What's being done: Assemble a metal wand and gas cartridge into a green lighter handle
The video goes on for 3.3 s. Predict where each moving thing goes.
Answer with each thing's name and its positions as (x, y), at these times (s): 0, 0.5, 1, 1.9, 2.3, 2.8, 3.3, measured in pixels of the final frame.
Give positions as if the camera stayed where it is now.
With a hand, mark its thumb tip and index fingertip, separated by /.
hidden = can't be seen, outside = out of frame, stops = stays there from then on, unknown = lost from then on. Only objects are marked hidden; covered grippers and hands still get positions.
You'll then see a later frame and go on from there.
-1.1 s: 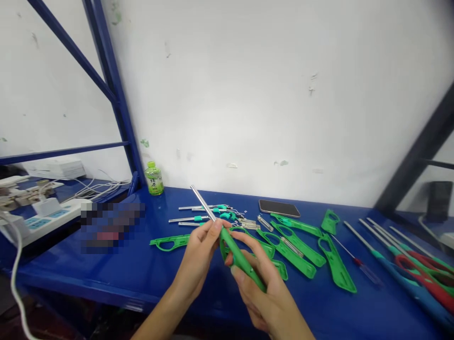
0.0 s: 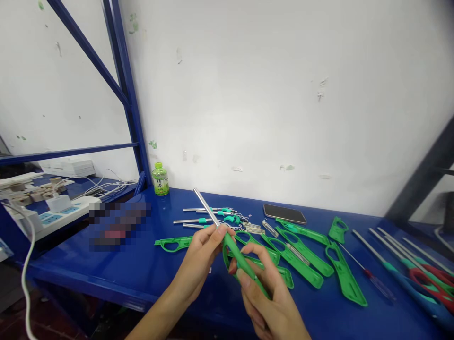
assembled green utility lighter: (235, 251) (235, 257) (228, 249) (234, 244) (226, 257) (223, 262) (217, 259)
left hand: (229, 224)/(233, 237) (226, 221)/(230, 231) (238, 240)/(233, 244) (231, 236)/(239, 228) (222, 220)/(225, 233) (212, 223)/(219, 235) unknown
right hand: (238, 266)/(238, 251) (233, 285)/(234, 241) (234, 266)/(223, 264) (239, 261)/(231, 272) (228, 273)/(227, 288) (221, 283)/(218, 283) (233, 278)/(215, 291)

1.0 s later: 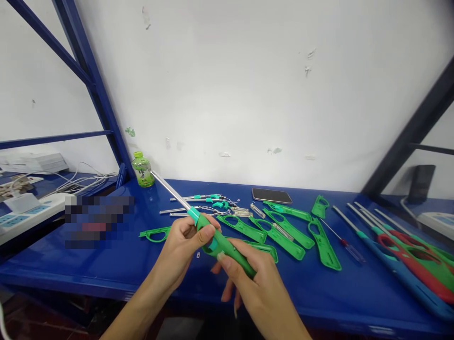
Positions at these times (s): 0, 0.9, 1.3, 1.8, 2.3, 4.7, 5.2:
assembled green utility lighter: (211, 236) (217, 230) (209, 244) (204, 250) (198, 247) (194, 262) (200, 257)
left hand: (219, 226)/(217, 230) (212, 223)/(222, 214) (200, 207)/(207, 220) (189, 211)/(200, 223) unknown
right hand: (217, 252)/(208, 251) (221, 247)/(216, 257) (211, 260)/(212, 273) (203, 270)/(202, 269) (212, 265)/(197, 278) unknown

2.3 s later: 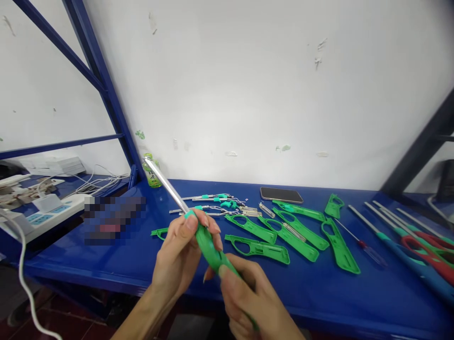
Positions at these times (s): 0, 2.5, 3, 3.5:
assembled green utility lighter: (207, 246) (204, 261) (210, 256) (216, 257)

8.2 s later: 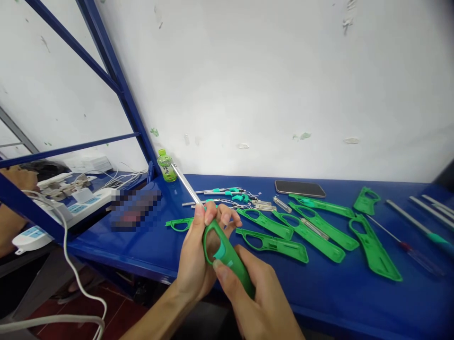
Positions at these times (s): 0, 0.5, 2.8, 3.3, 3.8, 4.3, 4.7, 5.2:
assembled green utility lighter: (219, 247) (219, 256) (218, 253) (251, 229) outside outside outside outside
left hand: (210, 198)/(213, 227) (203, 206)/(214, 230) (198, 206)/(212, 237) (227, 213)/(234, 212) (256, 237)/(255, 235) (270, 251)/(271, 249) (256, 235)/(258, 235) (209, 206)/(211, 207)
right hand: (214, 259)/(218, 275) (232, 253)/(220, 285) unknown

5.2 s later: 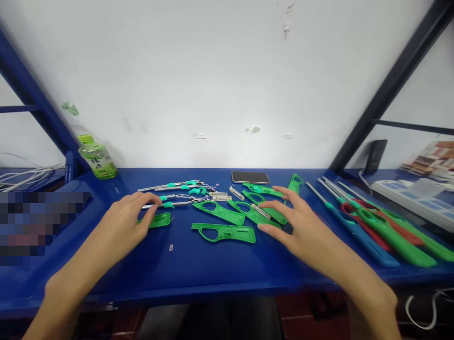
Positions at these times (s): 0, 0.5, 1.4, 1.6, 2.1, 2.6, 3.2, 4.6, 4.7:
green handle half shell: (225, 232) (225, 232) (225, 243) (224, 242) (223, 240) (232, 256) stops
green handle half shell: (221, 212) (221, 212) (217, 225) (216, 224) (215, 222) stops
metal wand with teal collar and wires: (167, 205) (169, 206) (170, 210) (168, 207) (169, 201) (178, 256) (184, 259) (196, 257) (196, 258)
left hand: (157, 206)/(161, 206) (164, 208)/(169, 205) (170, 212)/(171, 210) (169, 209)/(171, 207) (169, 204)/(175, 200) (171, 261)/(183, 247) (191, 258)/(202, 251) (193, 254)/(191, 267) (193, 256)/(189, 271)
right hand: (261, 222)/(260, 210) (240, 242)/(237, 223) (244, 247)/(239, 230) (243, 244)/(239, 224) (239, 243)/(236, 222) (253, 260)/(243, 245) (254, 260)/(244, 246) (238, 262)/(241, 263) (239, 254)/(242, 259)

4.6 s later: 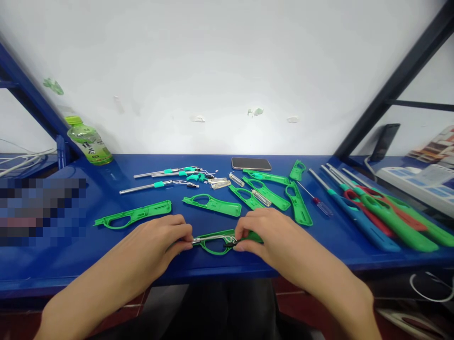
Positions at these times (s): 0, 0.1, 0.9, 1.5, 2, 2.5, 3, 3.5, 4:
metal wand with teal collar and wires: (193, 242) (193, 242) (176, 247) (174, 247) (174, 246) (175, 246) (178, 238) (175, 236) (176, 234)
teal plastic trigger piece: (196, 177) (196, 177) (196, 177) (196, 177) (191, 176) (185, 188) (218, 252) (226, 263) (227, 266)
left hand: (190, 238)/(188, 251) (191, 240)/(187, 254) (176, 222)/(177, 220) (157, 186)/(160, 183) (195, 177)/(193, 169) (183, 189)/(178, 194) (208, 244)/(207, 252) (216, 256)/(217, 265) (214, 258)/(219, 268)
right hand: (236, 246)/(239, 247) (237, 239)/(240, 243) (237, 236)/(236, 241) (237, 234)/(237, 242) (236, 245)/(232, 244) (234, 240)/(234, 246) (237, 236)/(233, 240) stops

